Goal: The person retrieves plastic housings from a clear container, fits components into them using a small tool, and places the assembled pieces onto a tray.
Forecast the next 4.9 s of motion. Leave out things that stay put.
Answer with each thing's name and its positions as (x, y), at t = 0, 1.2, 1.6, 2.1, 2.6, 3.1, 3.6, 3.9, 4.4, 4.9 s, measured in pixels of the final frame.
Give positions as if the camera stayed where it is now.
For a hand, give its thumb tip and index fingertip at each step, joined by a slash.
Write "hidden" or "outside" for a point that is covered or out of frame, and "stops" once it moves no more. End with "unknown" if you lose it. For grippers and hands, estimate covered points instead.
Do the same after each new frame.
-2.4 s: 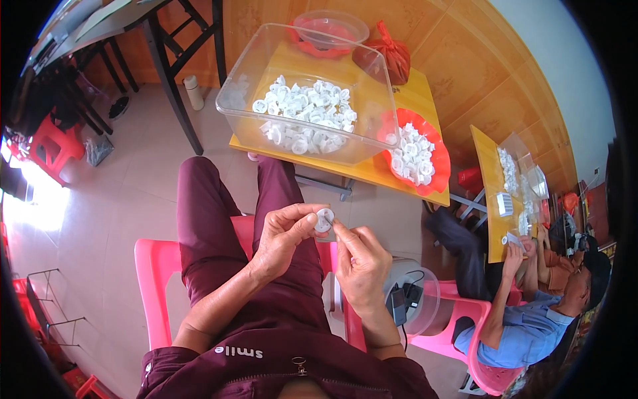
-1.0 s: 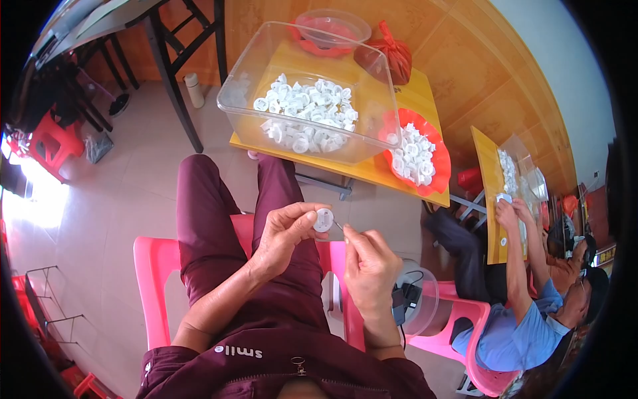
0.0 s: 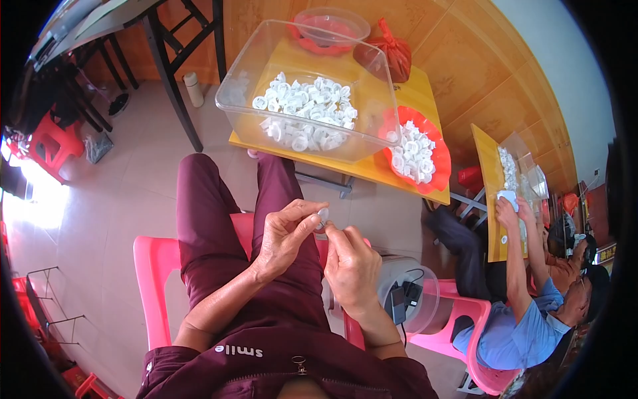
round white plastic housing: (322, 216) (311, 229) (311, 231) (303, 231) (292, 216) (426, 166) hidden hidden hidden hidden
small yellow-handled metal tool: (332, 232) (332, 238) (328, 238) (318, 240) (330, 227) (323, 219) (317, 213) (314, 210) stops
left hand: (318, 219)/(328, 206) (306, 203)/(323, 228) (306, 204)/(318, 228) (298, 200)/(308, 229) (290, 185)/(302, 222) (442, 171)/(423, 173) (429, 103)/(413, 89) (313, 90)/(307, 84) (285, 124)/(290, 120) (281, 112)/(286, 114)
right hand: (334, 239)/(329, 225) (332, 241)/(332, 231) (330, 244)/(327, 234) (320, 247)/(317, 237) (333, 230)/(332, 220) (322, 214)/(326, 209) (321, 209)/(320, 204) (317, 211)/(317, 208) stops

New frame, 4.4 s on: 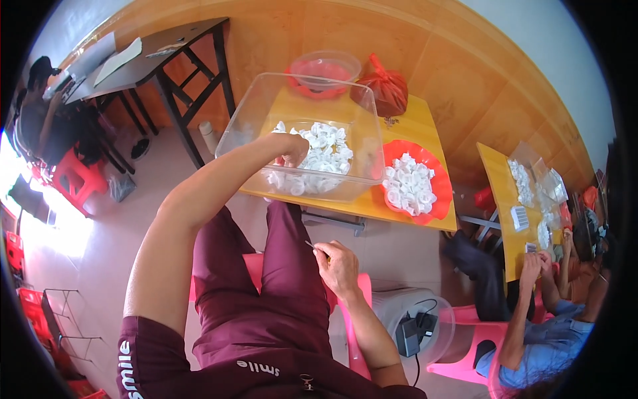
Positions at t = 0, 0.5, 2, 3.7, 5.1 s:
small yellow-handled metal tool: (315, 247) (316, 249) (344, 287) stops
left hand: (288, 171)/(294, 167) (285, 160)/(289, 161) (315, 278)/(318, 256) (307, 273)/(310, 252) (309, 271)/(315, 249)
right hand: (319, 249)/(319, 246) (317, 250)/(318, 247) (328, 271)/(330, 263) (330, 275)/(325, 261) (327, 275)/(323, 260)

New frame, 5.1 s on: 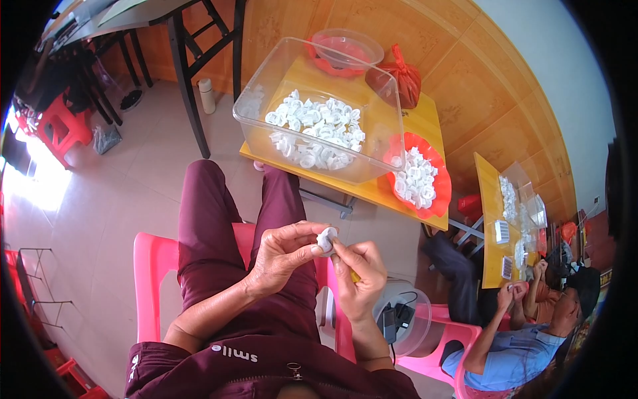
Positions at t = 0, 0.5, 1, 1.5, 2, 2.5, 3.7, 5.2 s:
round white plastic housing: (327, 240) (326, 238) (329, 239) (326, 239) (320, 241) (310, 239) (298, 239) (313, 248)
small yellow-handled metal tool: (350, 268) (350, 263) (351, 266) (349, 267) (340, 263) (334, 263) (313, 261) (331, 269)
left hand: (320, 250)/(328, 227) (319, 247)/(328, 225) (320, 247)/(330, 226) (317, 246)/(328, 226) (311, 236)/(330, 229) (300, 221)/(323, 234) (299, 229)/(297, 233) (311, 243)/(308, 246)
right hand: (336, 255)/(336, 240) (335, 254)/(335, 238) (334, 255)/(334, 240) (336, 255)/(335, 238) (331, 254)/(331, 238) (330, 256)/(325, 239) (312, 263)/(304, 241) (324, 269)/(313, 249)

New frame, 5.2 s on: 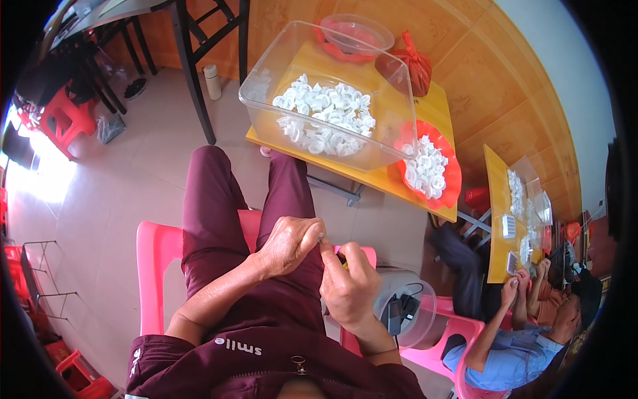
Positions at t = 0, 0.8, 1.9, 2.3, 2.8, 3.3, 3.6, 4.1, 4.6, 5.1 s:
round white plastic housing: (321, 236) (331, 235) (336, 226) (334, 224) (332, 225) (332, 225) (331, 224) (334, 223) (335, 224) (324, 217)
small yellow-handled metal tool: (340, 259) (361, 253) (352, 252) (349, 251) (349, 253) (349, 256) (348, 257) (348, 251) (349, 252) (338, 243)
left hand: (320, 231)/(316, 234) (316, 220)/(346, 225) (326, 231)/(341, 213) (326, 232)/(339, 215) (325, 234)/(336, 217) (324, 234)/(337, 216) (323, 232)/(335, 214) (325, 229)/(337, 210) (326, 230)/(337, 208) (323, 227)/(330, 206)
right hand: (332, 259)/(322, 239) (354, 250)/(359, 234) (343, 249)/(342, 229) (344, 247)/(339, 227) (344, 249)/(337, 228) (341, 247)/(338, 226) (338, 246)/(335, 225) (344, 247)/(338, 226) (342, 247)/(339, 226) (334, 241)/(330, 222)

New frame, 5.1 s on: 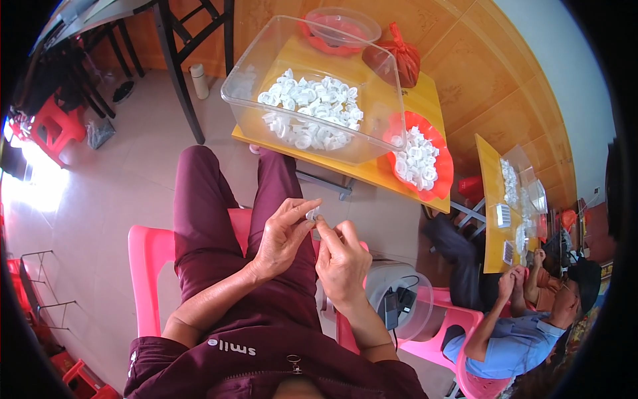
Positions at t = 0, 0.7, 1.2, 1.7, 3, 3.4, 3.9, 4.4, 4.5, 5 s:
small yellow-handled metal tool: (328, 239) (339, 247) (335, 244) (328, 240) (335, 245) stops
left hand: (312, 223)/(319, 201) (309, 223)/(324, 203) (305, 220)/(315, 203) (303, 220)/(303, 207) (307, 225)/(309, 209) (306, 225)/(308, 209) (305, 226)/(309, 212) (310, 232)/(316, 219) (310, 232)/(316, 219) (301, 222)/(308, 209)

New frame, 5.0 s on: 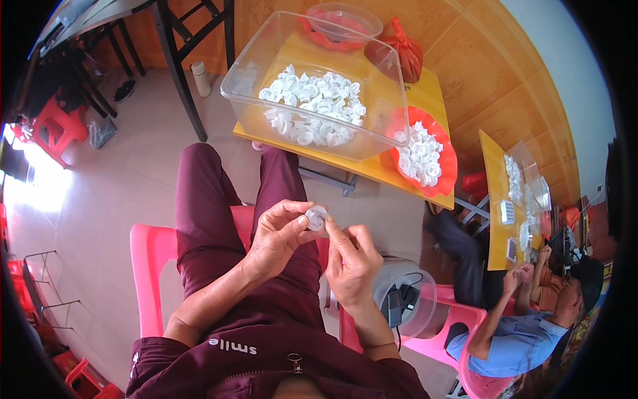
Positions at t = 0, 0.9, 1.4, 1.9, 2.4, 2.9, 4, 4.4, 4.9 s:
round white plastic housing: (316, 217) (317, 217) (316, 217) (316, 219) (318, 221) (316, 220) (319, 217) (319, 223) (293, 233)
small yellow-handled metal tool: (338, 242) (334, 241) (334, 241) (333, 243) (337, 245) (342, 247) (339, 238) (335, 245) (330, 253)
left hand: (303, 220)/(310, 206) (303, 217)/(310, 206) (304, 217)/(309, 205) (305, 222)/(309, 211) (309, 221)/(316, 209) (301, 211)/(316, 204) (310, 214)/(320, 207) (313, 227)/(321, 217) (279, 214)/(305, 218)
right hand: (331, 240)/(328, 217) (329, 239)/(326, 218) (327, 239)/(324, 217) (327, 241)/(324, 218) (336, 242)/(328, 220) (335, 240)/(332, 219) (334, 235)/(327, 214) (331, 239)/(325, 228) (324, 247)/(318, 234)

